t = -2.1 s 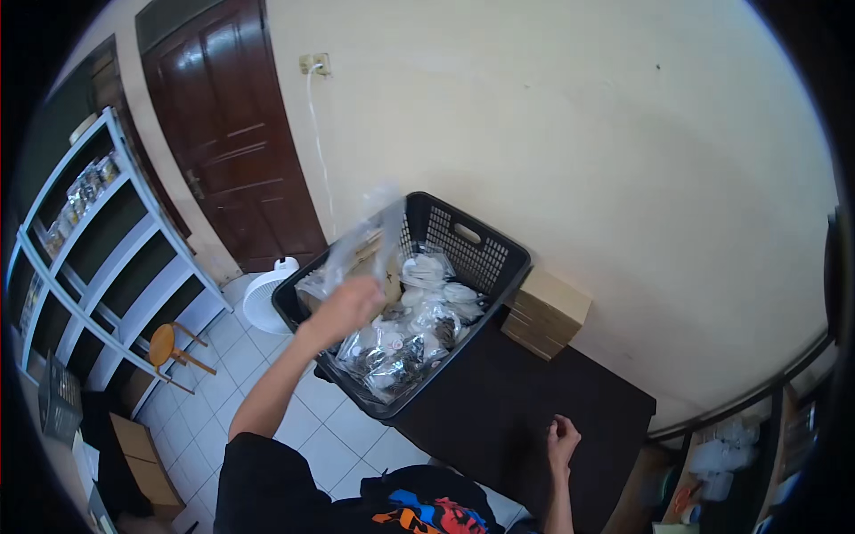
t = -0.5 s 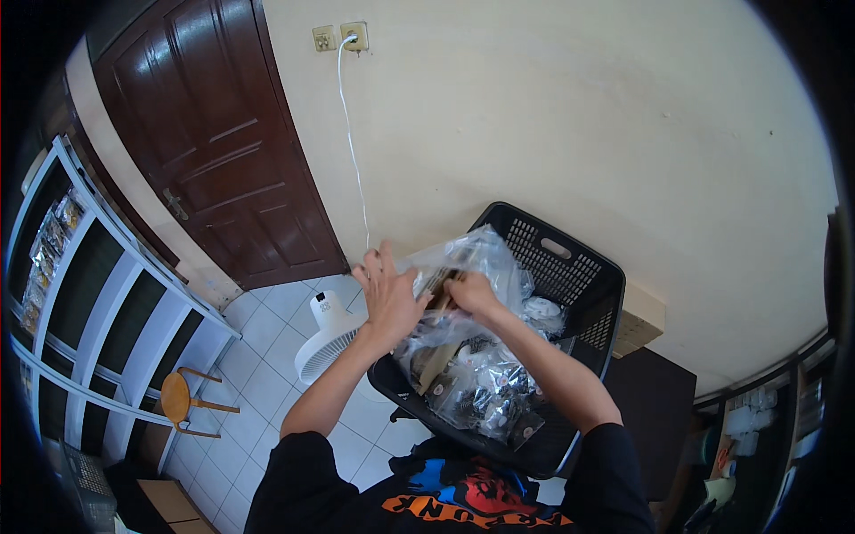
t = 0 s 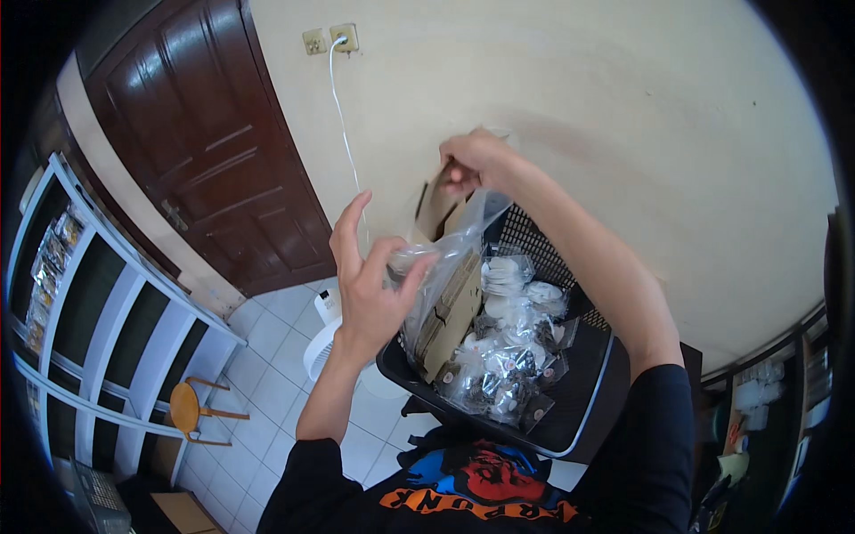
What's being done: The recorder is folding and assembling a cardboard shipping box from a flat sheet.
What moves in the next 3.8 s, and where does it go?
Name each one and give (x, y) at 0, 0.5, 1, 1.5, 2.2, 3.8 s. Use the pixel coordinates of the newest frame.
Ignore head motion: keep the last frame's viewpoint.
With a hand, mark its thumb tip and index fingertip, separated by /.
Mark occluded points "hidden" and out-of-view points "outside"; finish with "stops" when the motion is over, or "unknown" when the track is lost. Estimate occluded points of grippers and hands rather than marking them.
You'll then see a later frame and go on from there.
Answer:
large clear plastic bag: (444, 263) (440, 256) (416, 246) stops
die-cut cardboard box sheet: (446, 214) (537, 84) (704, 320) (682, 409) (643, 410) (637, 412)
left hand: (432, 260)/(400, 231) (443, 193)/(371, 128) (696, 307)/(703, 300) (699, 386)/(694, 378) (617, 414)/(608, 394) (657, 442)/(657, 422)
right hand: (440, 150)/(443, 158) (712, 57)/(719, 65) (732, 357)/(722, 341) (695, 435)/(681, 431) (666, 434)/(668, 435) (667, 407)/(689, 405)

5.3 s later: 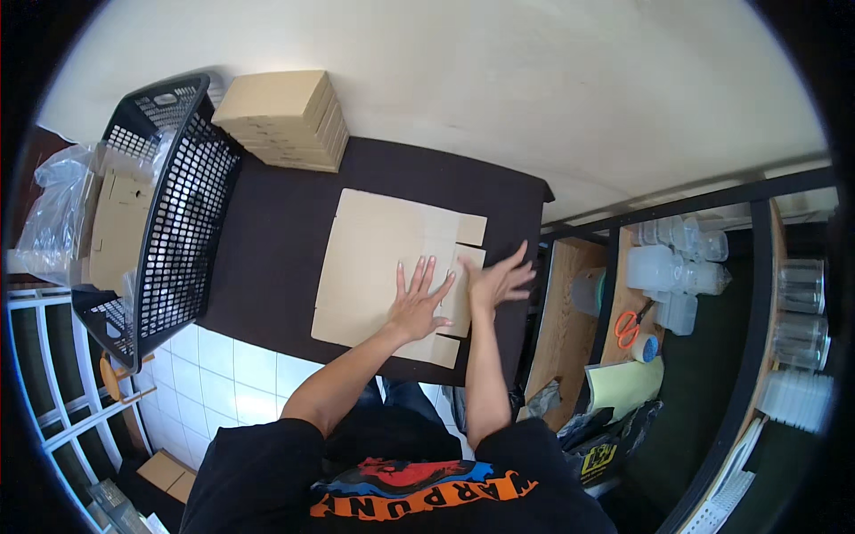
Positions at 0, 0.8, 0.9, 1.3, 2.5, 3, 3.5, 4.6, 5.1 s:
die-cut cardboard box sheet: (397, 276) (396, 276) (398, 276) (400, 276) (387, 270) (358, 268) stops
right hand: (465, 263)/(530, 249) (460, 303)/(527, 285) (468, 279)/(536, 264) (459, 317)/(528, 300) (459, 325)/(517, 303) (458, 327)/(514, 305) (462, 330)/(487, 318) (422, 327)/(442, 311) (429, 312)/(501, 295)

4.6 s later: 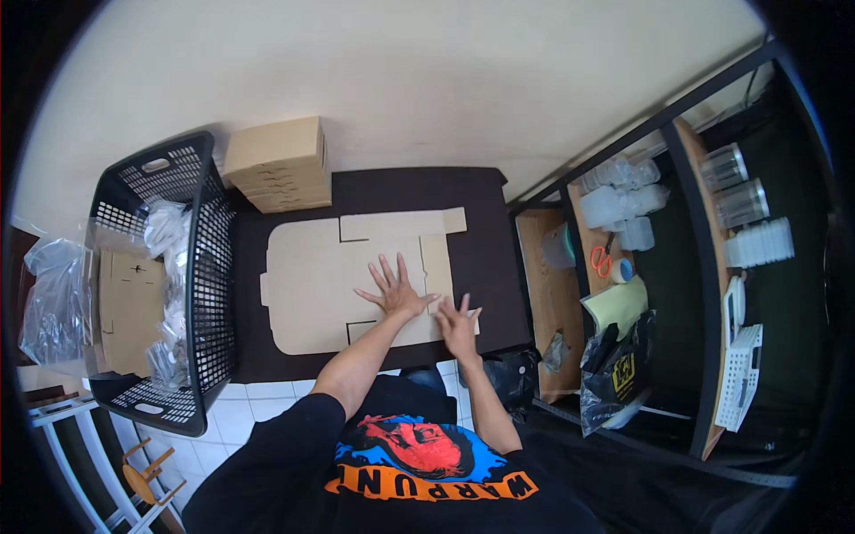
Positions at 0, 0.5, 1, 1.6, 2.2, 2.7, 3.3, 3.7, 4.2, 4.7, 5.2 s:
left hand: (437, 299)/(400, 254) (436, 312)/(390, 261) (436, 315)/(392, 261) (436, 311)/(395, 254) (438, 318)/(399, 256) (424, 323)/(399, 254) (418, 323)/(397, 254) (419, 323)/(399, 255) (420, 322)/(398, 254) (399, 287)/(377, 248) (416, 330)/(400, 260)
right hand: (438, 315)/(449, 296) (441, 298)/(493, 265) (440, 242)/(493, 215) (448, 314)/(497, 275) (418, 239)/(478, 212) (425, 289)/(481, 266) (464, 305)/(497, 286) (466, 292)/(474, 281) (457, 295)/(484, 271) (417, 310)/(426, 292) (445, 288)/(497, 266)

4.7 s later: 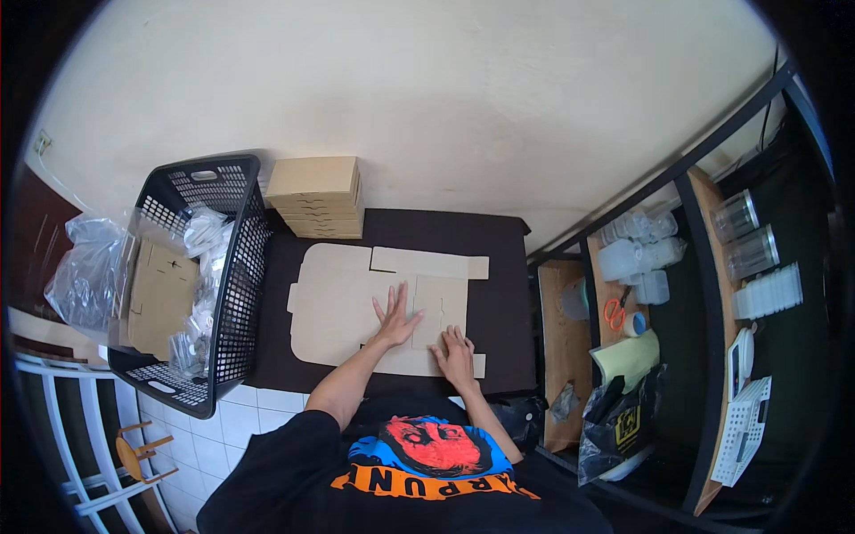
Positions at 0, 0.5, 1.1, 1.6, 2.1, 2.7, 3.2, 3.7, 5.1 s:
die-cut cardboard box sheet: (385, 310) (386, 311) (384, 309) (383, 307) (381, 308) (398, 304) (417, 308) (419, 307) (439, 306)
left hand: (416, 323)/(400, 284) (425, 365)/(419, 298) unknown
right hand: (428, 346)/(440, 330) (459, 329)/(511, 313) (462, 292)/(513, 274) (459, 371)/(516, 341) (423, 388)/(443, 362) (411, 356)/(411, 343) (433, 363)/(437, 364) (449, 352)/(447, 348) (434, 367)/(443, 341)

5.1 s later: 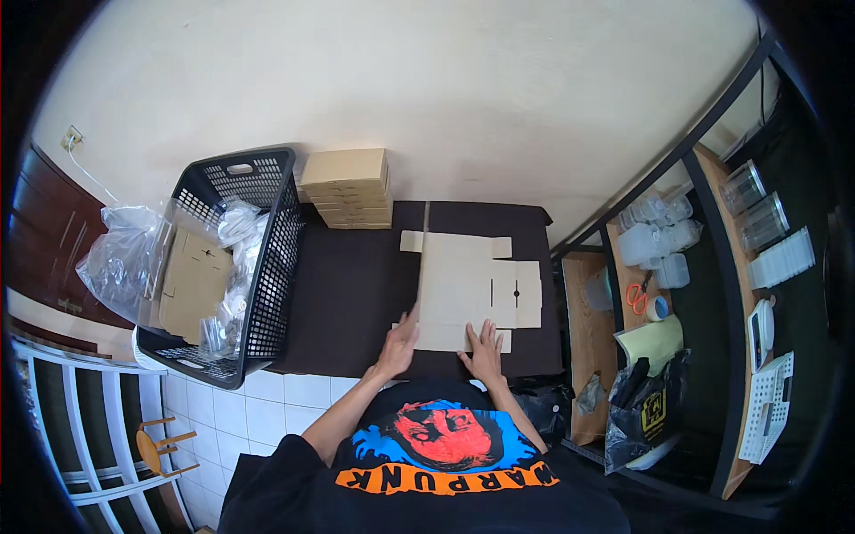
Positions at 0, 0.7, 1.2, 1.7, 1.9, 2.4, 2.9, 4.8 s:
left hand: (417, 328)/(414, 310) (427, 323)/(408, 309) (426, 331)/(370, 293) (425, 330)/(370, 294) (424, 329)/(371, 292) (424, 334)/(372, 288) (419, 349)/(380, 292) (407, 340)/(397, 275)
right hand: (461, 353)/(470, 327) (437, 319)/(458, 291) (422, 305)/(469, 267) (424, 259)/(469, 226) (422, 276)/(468, 245) (419, 325)/(473, 294) (422, 341)/(462, 292) (395, 344)/(393, 302)

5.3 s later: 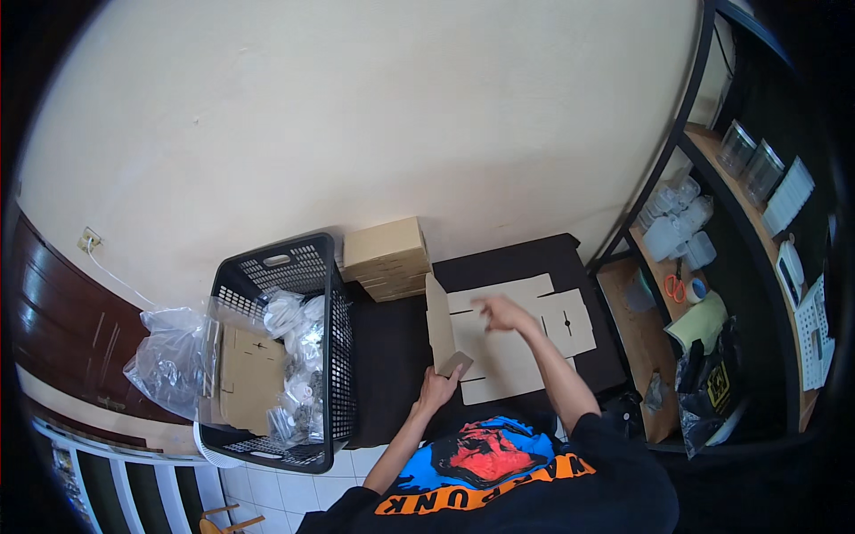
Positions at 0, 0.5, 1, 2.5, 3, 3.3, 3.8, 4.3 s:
left hand: (459, 368)/(447, 359) (451, 367)/(445, 362) (467, 368)/(461, 355) (455, 373)/(447, 370) (464, 371)/(448, 342) (473, 372)/(460, 336) (487, 370)/(469, 342) (485, 371)/(475, 328)
right hand: (485, 335)/(466, 308) (440, 294)/(432, 291) (456, 303)/(464, 294) (423, 335)/(425, 318) (435, 337)/(438, 312) (496, 324)/(472, 322) (518, 329)/(524, 323) (515, 336)/(523, 339)

